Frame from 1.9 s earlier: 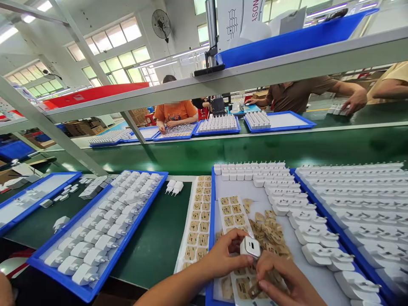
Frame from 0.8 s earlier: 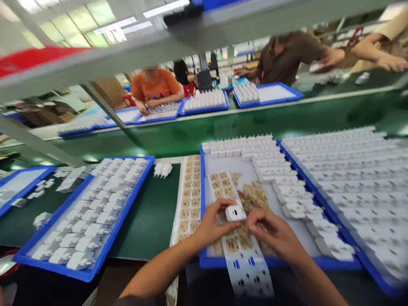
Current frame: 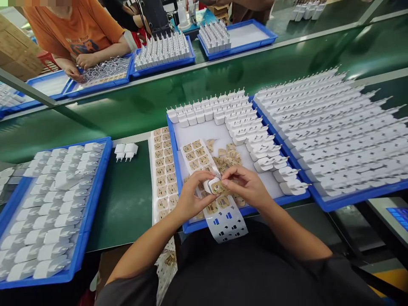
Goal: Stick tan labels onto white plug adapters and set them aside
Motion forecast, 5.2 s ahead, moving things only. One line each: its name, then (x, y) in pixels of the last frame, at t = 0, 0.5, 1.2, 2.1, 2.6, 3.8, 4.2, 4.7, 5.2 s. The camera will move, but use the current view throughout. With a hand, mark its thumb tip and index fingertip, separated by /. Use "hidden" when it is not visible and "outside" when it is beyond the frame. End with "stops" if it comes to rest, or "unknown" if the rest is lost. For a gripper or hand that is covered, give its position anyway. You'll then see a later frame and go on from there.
white plug adapter: (212, 185) (212, 186) (212, 185) (211, 185) (211, 188) (214, 192) (209, 182) (180, 173) (122, 151)
tan label: (217, 186) (216, 187) (215, 185) (212, 185) (212, 189) (216, 194) (230, 182) hidden hidden
left hand: (219, 194)/(214, 179) (219, 194)/(214, 179) (219, 193)/(215, 180) (216, 193)/(210, 180) (214, 194)/(210, 183) (217, 195)/(214, 188) (215, 192)/(206, 179) (188, 177)/(182, 161) (140, 146)/(133, 141)
right hand: (222, 181)/(223, 181) (222, 181)/(223, 181) (219, 182)/(221, 182) (218, 183)/(217, 173) (219, 186)/(213, 180) (218, 186)/(216, 182) (232, 179)/(230, 178) (228, 174)/(222, 172) (226, 178)/(219, 179)

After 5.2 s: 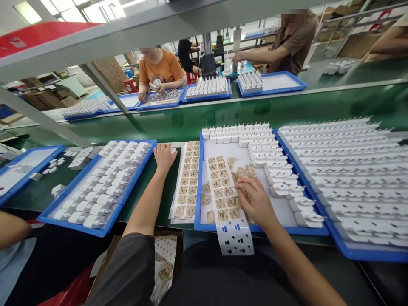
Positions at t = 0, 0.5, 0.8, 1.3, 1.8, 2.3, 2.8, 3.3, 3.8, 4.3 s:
white plug adapter: hidden hidden hidden hidden hidden (272, 184) (236, 184) (230, 184) (232, 188) (232, 189)
tan label: hidden hidden hidden (237, 228) (261, 232) (264, 228) (243, 195) (235, 192) stops
left hand: (176, 151)/(172, 146) (227, 202)/(231, 194) (235, 232)/(239, 203) (238, 242)/(241, 215) (241, 231)/(246, 203) (283, 196)/(282, 186) (232, 179)/(231, 174) (234, 191)/(234, 178) (235, 198)/(235, 182) (234, 199)/(234, 182)
right hand: (240, 189)/(234, 189) (235, 207)/(231, 207) (250, 208)/(244, 208) (244, 226)/(241, 225) (268, 227)/(267, 226) (268, 230)/(266, 229) (250, 194)/(248, 195) (239, 188)/(239, 189) (243, 184)/(243, 185) (242, 186)/(242, 186)

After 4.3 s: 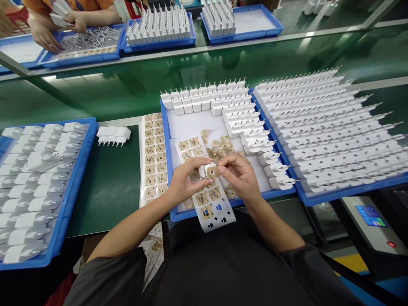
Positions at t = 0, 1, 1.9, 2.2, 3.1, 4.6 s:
white plug adapter: (208, 171) (209, 172) (209, 173) (205, 172) (209, 176) (129, 145)
left hand: (213, 182)/(211, 163) (214, 182)/(214, 165) (214, 182)/(213, 167) (210, 181)/(204, 166) (215, 182)/(212, 176) (152, 138)/(143, 129)
right hand: (220, 167)/(220, 167) (216, 168)/(218, 167) (215, 167)/(219, 166) (213, 175)/(212, 164) (216, 172)/(214, 171) (228, 168)/(224, 166)

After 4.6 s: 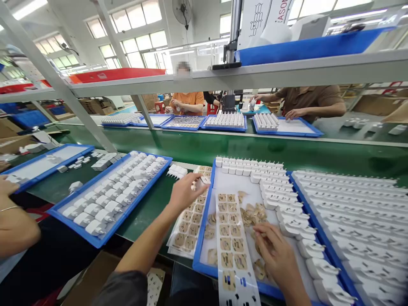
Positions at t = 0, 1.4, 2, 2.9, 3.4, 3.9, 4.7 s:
white plug adapter: (198, 184) (174, 170) stops
white plug adapter: hidden hidden hidden (253, 225) (239, 217) (237, 225) (237, 229)
tan label: hidden (237, 273) (252, 254) (259, 261) (245, 229) (243, 232) (239, 230)
left hand: (207, 184)/(203, 176) (226, 296)/(246, 259) (218, 288)/(248, 254) (254, 228)/(247, 210) (235, 219)/(241, 209) (234, 235)/(241, 218) (237, 238)/(243, 222)
right hand: (259, 235)/(255, 232) (232, 277)/(233, 273) (265, 260)/(265, 262) (266, 259)/(265, 259) (250, 226)/(250, 228) (249, 229)/(249, 229) (247, 228)/(246, 227)

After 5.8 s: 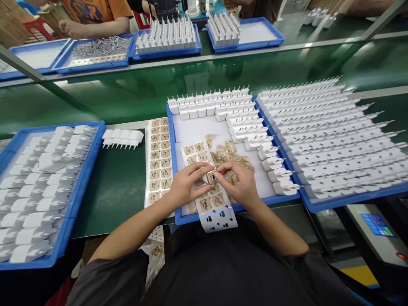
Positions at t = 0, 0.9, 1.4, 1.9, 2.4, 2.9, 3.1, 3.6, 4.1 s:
white plug adapter: (210, 177) (210, 177) (210, 181) (211, 179) (208, 174) (138, 154) (103, 152) (100, 162) (103, 167)
tan label: (212, 178) (210, 177) (213, 184) (211, 180) (224, 179) hidden hidden hidden hidden
left hand: (212, 184)/(216, 168) (212, 184)/(210, 168) (210, 185)/(215, 173) (212, 187)/(213, 171) (210, 181)/(209, 166) (161, 157)/(154, 140) (117, 151)/(108, 144) (133, 153)/(126, 145) (222, 223)/(221, 189)
right hand: (218, 172)/(218, 173) (214, 178)/(210, 168) (215, 177)/(212, 173) (216, 181)/(211, 171) (227, 180)/(225, 181) (225, 165)/(222, 161) (221, 171)/(216, 169) (221, 173)/(214, 174) (228, 206)/(225, 203)

